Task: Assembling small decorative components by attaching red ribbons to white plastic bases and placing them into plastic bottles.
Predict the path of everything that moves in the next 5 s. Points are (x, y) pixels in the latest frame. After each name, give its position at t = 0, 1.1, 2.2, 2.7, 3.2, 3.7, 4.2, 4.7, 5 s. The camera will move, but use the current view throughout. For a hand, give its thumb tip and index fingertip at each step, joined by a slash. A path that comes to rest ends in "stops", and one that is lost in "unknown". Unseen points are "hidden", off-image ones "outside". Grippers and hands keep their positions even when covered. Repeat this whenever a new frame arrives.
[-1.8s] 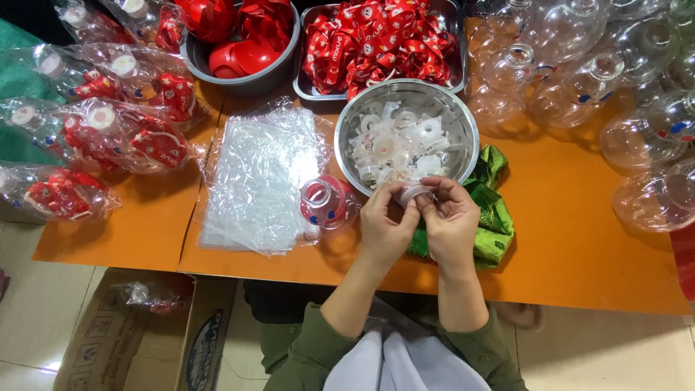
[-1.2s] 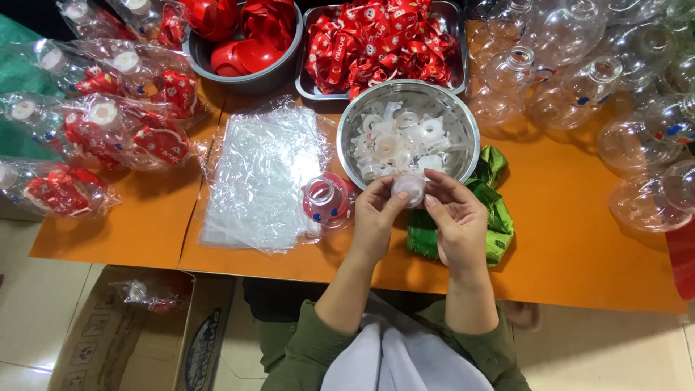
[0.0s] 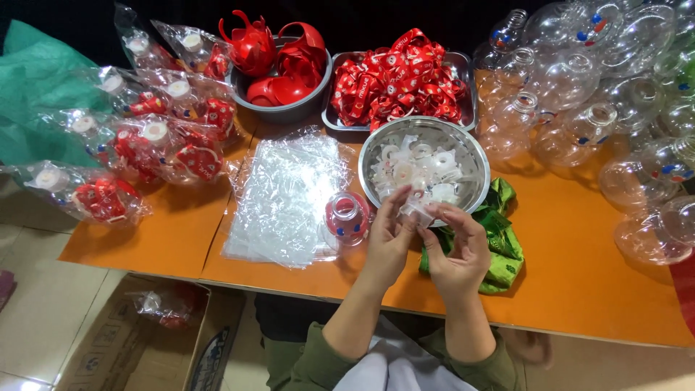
white plastic bottle cap: (419, 211) (388, 221) (348, 201) (354, 201) (341, 202) stops
left hand: (415, 216)/(406, 187) (371, 223)/(379, 194) (372, 220)/(357, 185) (363, 216)/(355, 187) (356, 218)/(342, 192) (363, 213)/(341, 188) (364, 213)/(341, 189) (365, 217)/(341, 189) (365, 228)/(337, 188)
right hand: (418, 224)/(447, 212) (374, 238)/(374, 199) (353, 214)/(335, 193) (347, 219)/(347, 193) (330, 212)/(344, 187) (339, 216)/(340, 165) (334, 216)/(343, 183) (342, 221)/(353, 180) (363, 224)/(372, 190)

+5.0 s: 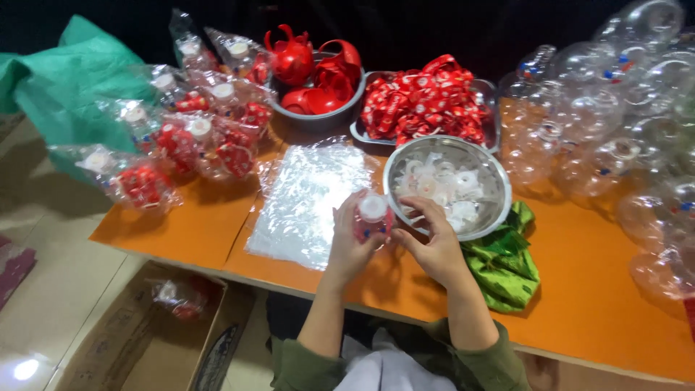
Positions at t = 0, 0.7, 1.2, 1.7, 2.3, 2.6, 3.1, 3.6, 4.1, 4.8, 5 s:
white plastic bottle cap: (372, 206) (385, 195) stops
red printed lanyard with rings: hidden hidden hidden (430, 131) (460, 154) (449, 157) (447, 166) (442, 165) (443, 168) (436, 188) (434, 191)
red printed lanyard with rings: hidden hidden hidden hidden hidden hidden hidden (455, 116) (469, 108) (458, 126) (432, 133)
left hand: (392, 235)/(366, 195) (466, 160)/(467, 158) (453, 153)/(446, 141) (458, 159)/(441, 135) (450, 179)/(461, 148) (447, 172)/(462, 159) (444, 190)/(455, 192) (446, 191)/(451, 181) (459, 183)/(438, 162) (448, 171)/(464, 173) (450, 175)/(468, 190)
right hand: (390, 231)/(401, 199) (485, 155)/(478, 149) (466, 143)/(462, 132) (463, 134)/(457, 127) (478, 133)/(468, 134) (453, 135)/(449, 130) (456, 122)/(448, 116) (441, 120)/(446, 102) (484, 102)/(479, 111) (472, 122)/(460, 124) (427, 131)/(431, 119)

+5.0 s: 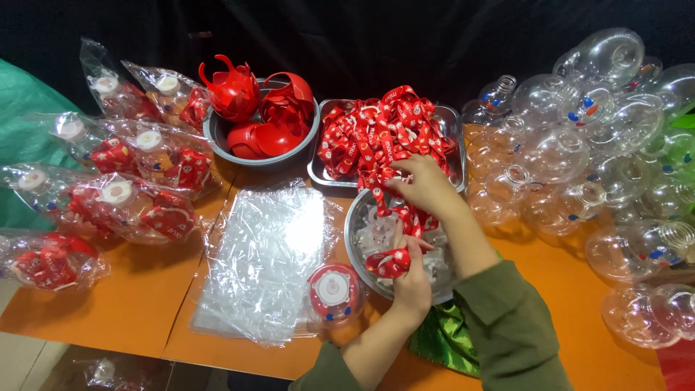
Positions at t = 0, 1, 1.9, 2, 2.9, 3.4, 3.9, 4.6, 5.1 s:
red printed lanyard with rings: (395, 256) (415, 289) (406, 296) (405, 298) (400, 301) (403, 301) (403, 299) (404, 300) (401, 313)
red printed lanyard with rings: (391, 182) (406, 184) (409, 192) (407, 194) (409, 191) (400, 189) (398, 173) (388, 167) hidden
left hand: (411, 240)/(432, 253) (417, 291)/(452, 297) (426, 318)/(397, 278) (424, 323)/(402, 288) (417, 325)/(383, 279) (419, 326)/(387, 282) (418, 322)/(388, 279) (418, 325)/(389, 280) (406, 334)/(404, 303)
right hand: (385, 183)/(389, 166) (393, 193)/(405, 179) (412, 181)/(413, 179) (400, 189)/(420, 189) (405, 185)/(419, 194) (411, 145)/(410, 145) (383, 186)/(414, 194) (409, 177)/(406, 177) (420, 309)/(429, 282)

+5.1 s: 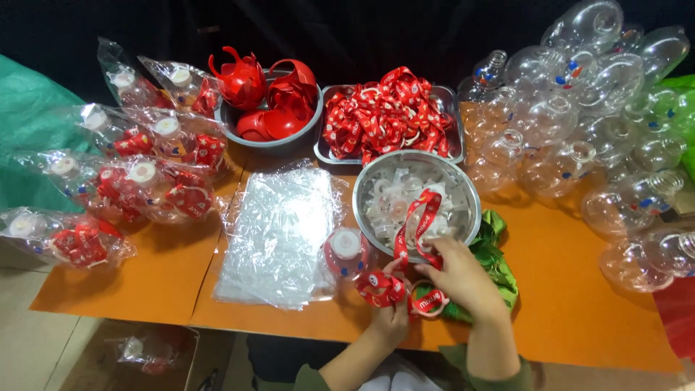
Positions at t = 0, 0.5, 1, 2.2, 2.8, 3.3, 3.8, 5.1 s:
red printed lanyard with rings: (400, 272) (399, 276) (388, 221) (443, 269) (419, 263) (434, 264) (431, 261) (419, 273)
left hand: (404, 287)/(402, 262) (404, 274)/(403, 256) (395, 203)/(394, 182) (420, 276)/(431, 287) (414, 266)/(408, 256) (411, 278)/(405, 276) (440, 300)/(428, 267) (424, 262)/(432, 288)
right hand: (417, 267)/(425, 244) (447, 248)/(441, 243) (397, 316)/(400, 266) (466, 262)/(450, 247) (419, 279)/(423, 291) (465, 240)/(451, 238) (461, 225)/(438, 221) (457, 220)/(448, 212)

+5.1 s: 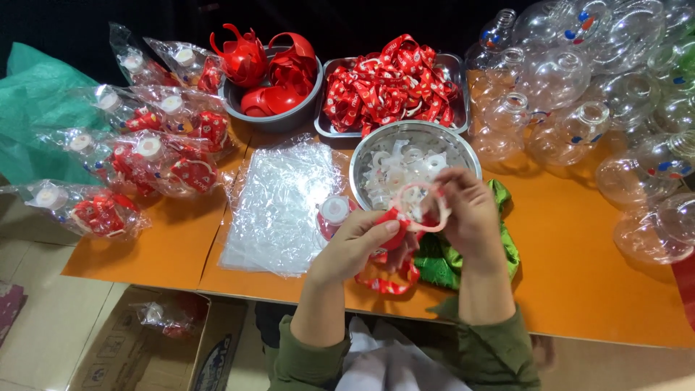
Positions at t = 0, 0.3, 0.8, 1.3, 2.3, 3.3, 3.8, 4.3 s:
red printed lanyard with rings: (400, 237) (434, 223) (409, 231) (388, 216) (345, 208) (351, 210) (354, 206) (356, 207)
left hand: (398, 223)/(407, 248) (400, 249)/(402, 267) (404, 226)/(379, 169) (320, 164)/(367, 147) (262, 154)/(259, 147) (257, 163)/(251, 154) (261, 158)/(256, 147) (259, 160)/(254, 149)
right hand: (443, 187)/(435, 179) (490, 149)/(472, 133) (417, 192)/(400, 176) (402, 224)/(407, 183) (430, 241)/(430, 220) (461, 245)/(451, 221) (452, 241)/(450, 226) (451, 253)/(466, 236)

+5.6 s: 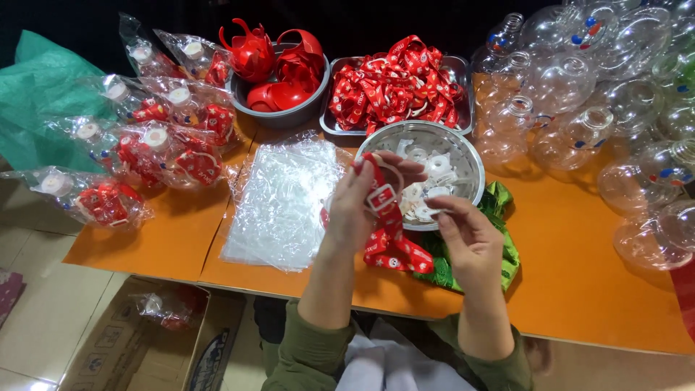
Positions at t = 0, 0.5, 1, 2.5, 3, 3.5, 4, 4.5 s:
red printed lanyard with rings: (388, 225) (390, 222) (382, 217) (372, 210) (332, 199) (331, 199) (381, 212) (401, 226)
left hand: (368, 159)/(401, 158) (378, 184)/(377, 170) (363, 201)/(374, 187) (332, 145)/(352, 154) (271, 142)/(278, 136) (281, 145)/(285, 137) (380, 196)/(375, 160) (404, 226)/(409, 205)
right hand: (439, 215)/(434, 202) (386, 226)/(388, 198) (391, 225)/(390, 204) (385, 249)/(383, 254) (407, 256)/(404, 263) (409, 271)/(403, 273) (423, 224)/(415, 210) (408, 182)/(408, 181)

